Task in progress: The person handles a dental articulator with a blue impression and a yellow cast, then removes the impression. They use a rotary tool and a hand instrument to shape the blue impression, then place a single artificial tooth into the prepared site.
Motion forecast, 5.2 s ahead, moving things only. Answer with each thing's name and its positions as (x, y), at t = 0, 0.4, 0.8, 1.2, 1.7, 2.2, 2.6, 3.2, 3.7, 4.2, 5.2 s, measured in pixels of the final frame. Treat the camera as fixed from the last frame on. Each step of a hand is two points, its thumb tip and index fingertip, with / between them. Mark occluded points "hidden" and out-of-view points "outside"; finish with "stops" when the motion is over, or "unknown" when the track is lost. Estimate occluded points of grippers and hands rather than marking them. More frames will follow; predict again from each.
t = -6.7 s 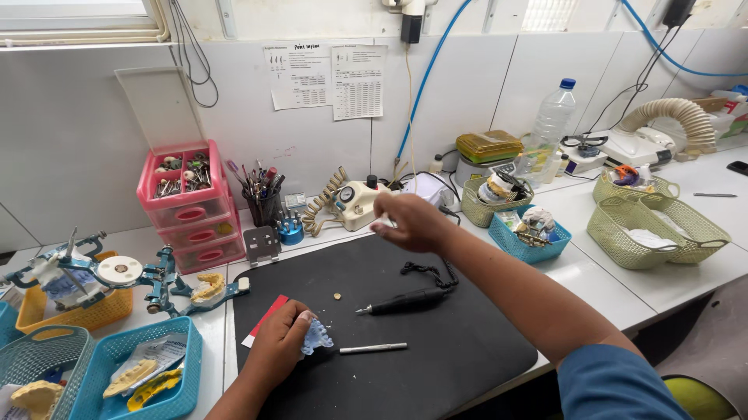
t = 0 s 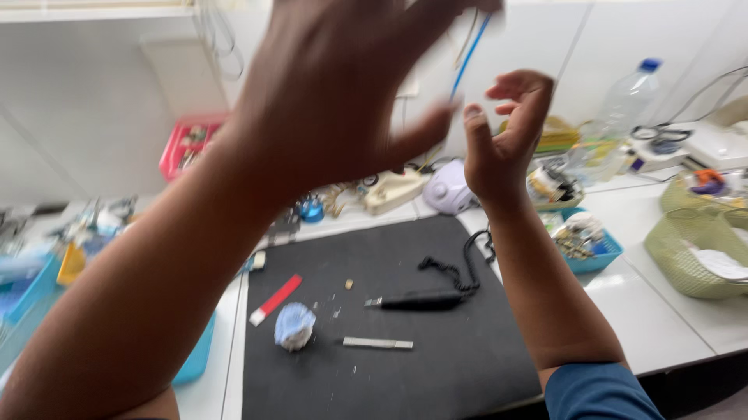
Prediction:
blue dental cast: (294, 325) (294, 325) (287, 327) (270, 321) (266, 323) (266, 326) (265, 325) (265, 328) (263, 329) (264, 331) (275, 337)
silver craft knife: (375, 343) (375, 343) (348, 346) (351, 289) (357, 309) (352, 315) (353, 329) (331, 349) (328, 361) (324, 361) (341, 323)
left hand: (414, 155)/(419, 97) (293, 379)/(314, 304) (298, 355)/(297, 304) (294, 340)/(281, 301) (291, 352)/(283, 308) (297, 351)/(279, 311) (296, 350)/(284, 311) (296, 352)/(283, 315) (296, 352)/(282, 317) (296, 354)/(282, 319) (293, 353)/(296, 320)
right hand: (466, 109)/(494, 80) (362, 300)/(365, 292) (357, 354)/(362, 339) (359, 278)/(346, 273) (353, 314)/(347, 304) (336, 331)/(332, 316) (334, 345)/(329, 329) (322, 356)/(314, 341) (342, 369)/(320, 350) (339, 366)/(320, 351) (316, 341)/(322, 331)

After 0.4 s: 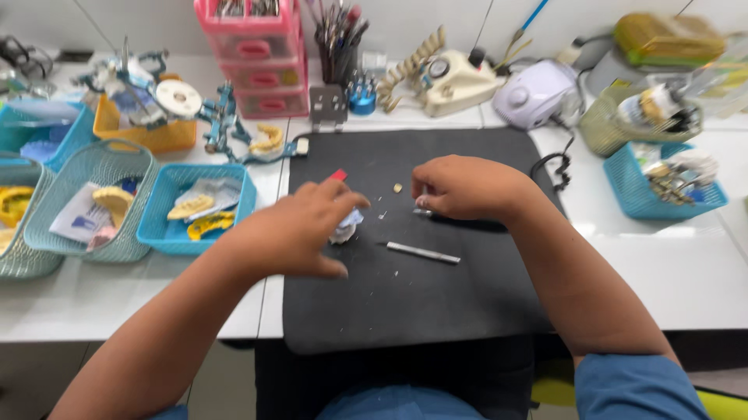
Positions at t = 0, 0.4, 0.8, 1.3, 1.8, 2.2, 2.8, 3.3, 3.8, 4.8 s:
blue dental cast: (347, 225) (336, 220) (321, 210) (320, 212) (320, 216) (319, 215) (317, 218) (316, 218) (317, 221) (322, 228)
silver craft knife: (421, 252) (394, 250) (412, 191) (417, 213) (412, 218) (411, 233) (385, 249) (376, 259) (372, 259) (400, 226)
left hand: (342, 272)/(370, 200) (343, 248)/(345, 198) (342, 234)/(332, 192) (340, 246)/(336, 199) (346, 245)/(331, 202) (345, 244)/(336, 203) (345, 246)/(334, 206) (346, 247)/(333, 208) (346, 248)/(333, 210) (337, 246)/(341, 214)
right hand: (420, 206)/(422, 198) (403, 259)/(408, 245) (422, 182)/(409, 173) (412, 219)/(406, 207) (391, 233)/(388, 217) (387, 246)/(384, 229) (374, 255)/(367, 239) (390, 271)/(371, 249) (389, 268)/(371, 250) (370, 239)/(377, 231)

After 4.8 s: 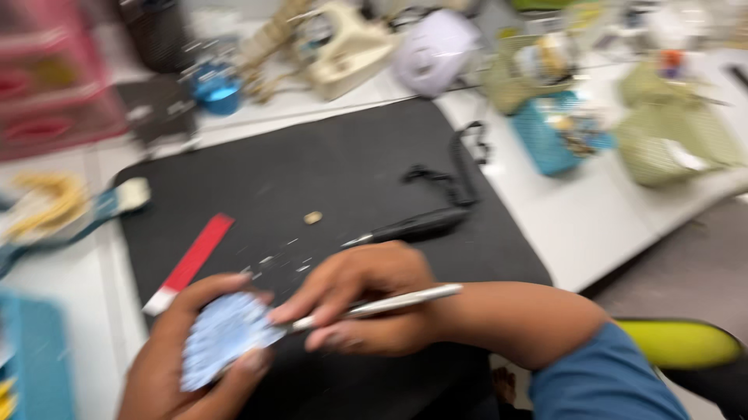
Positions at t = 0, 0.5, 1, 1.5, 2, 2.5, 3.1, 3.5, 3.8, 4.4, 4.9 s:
blue dental cast: (228, 336) (235, 330) (241, 324) (248, 318) (244, 348) (250, 356) (259, 372) (259, 376) (261, 379) stops
silver craft knife: (372, 308) (346, 307) (341, 306) (381, 286) (381, 343) (379, 363) (390, 375) (389, 381) (391, 381) (386, 382) (387, 369)
right hand: (326, 342)/(334, 325) (308, 331)/(292, 302) (298, 325)/(283, 290) (326, 303)/(323, 288) (337, 363)/(324, 347) (329, 382)/(321, 368) (339, 408)/(325, 389) (336, 415)/(323, 394) (336, 412)/(326, 396) (332, 413)/(322, 401) (336, 408)/(337, 390)

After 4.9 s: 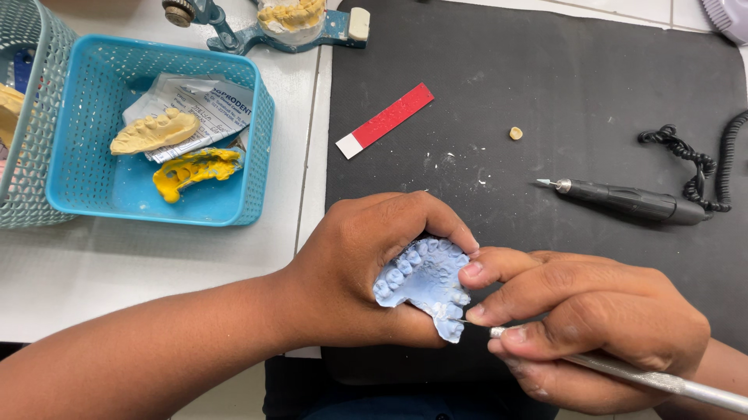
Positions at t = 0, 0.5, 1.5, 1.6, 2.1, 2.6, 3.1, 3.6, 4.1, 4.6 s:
blue dental cast: (425, 283) (426, 273) (424, 253) (423, 252) (421, 254) (425, 259) (427, 265) stops
silver craft knife: (608, 366) (615, 334) (555, 345) (554, 344) (550, 340) (573, 330) (573, 339) (573, 342) (587, 343) (570, 343)
left hand: (457, 329)/(460, 250) (454, 321)/(456, 240) (439, 263)/(438, 195) (437, 263)/(435, 195) (436, 258)/(433, 199) (437, 263)/(442, 207) (442, 271)/(446, 214) (447, 275)/(446, 220) stops
right hand: (509, 362)/(519, 345) (524, 336)/(525, 326) (518, 339)/(512, 312) (512, 336)/(508, 309) (484, 315)/(504, 308) (494, 311)/(510, 306) (489, 316)/(512, 314) (489, 321)/(515, 317) (504, 322)/(543, 329) (496, 326)/(510, 322)

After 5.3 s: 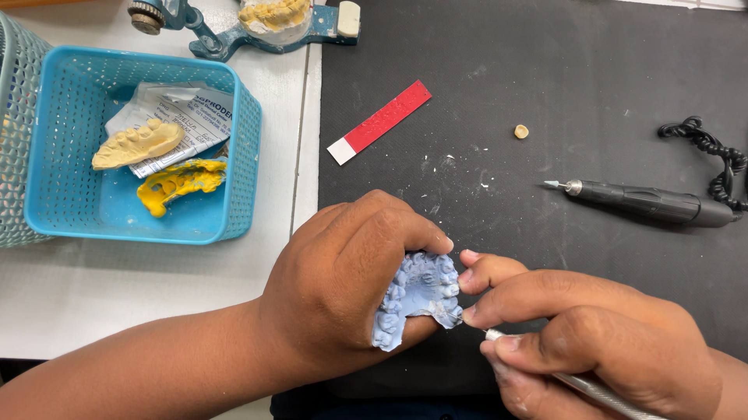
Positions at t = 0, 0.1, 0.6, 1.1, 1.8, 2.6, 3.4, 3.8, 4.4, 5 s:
silver craft knife: (575, 383) (574, 384) (594, 389) (586, 388) (587, 387) (575, 383) (601, 379) (601, 370) stops
left hand: (448, 303)/(438, 242) (448, 302)/(437, 246) (456, 323)/(445, 248) (445, 314)/(441, 246) (441, 296)/(424, 234) (444, 294)/(422, 230) (433, 325)/(439, 246) (440, 319)/(445, 245) (439, 327)/(447, 251) (439, 327)/(449, 249)
right hand: (498, 366)/(512, 356) (498, 361)/(515, 351) (504, 371)/(527, 371) (504, 371)/(539, 367) (496, 359)/(514, 350) (496, 346)/(510, 349) (525, 362)/(544, 355) (513, 350)/(531, 351) (513, 355)/(534, 357) (512, 354)/(535, 358)

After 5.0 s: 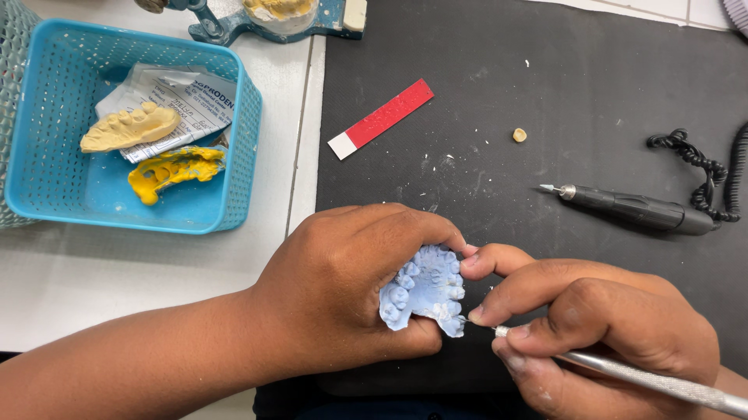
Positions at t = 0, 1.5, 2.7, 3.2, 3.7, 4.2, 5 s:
blue dental cast: (423, 289) (471, 282) (528, 231) (526, 244) (531, 263) (528, 281) (537, 300)
silver craft knife: (605, 366) (713, 129) (747, 138) stops
small beige artificial tooth: (519, 135) hidden (584, 207) (603, 236) (612, 256) (616, 278) (609, 298)
left hand: (437, 323)/(451, 246) (483, 304)/(510, 249) (534, 290)/(561, 176) (518, 299)/(544, 189) (521, 311)/(557, 215) (515, 340)/(559, 230) (535, 365)/(540, 241)
right hand: (511, 350)/(533, 354) (547, 160)/(553, 148) (568, 213)/(584, 182) (590, 243)/(609, 206) (595, 257)/(623, 233) (589, 295)/(634, 248) (583, 312)/(628, 263)

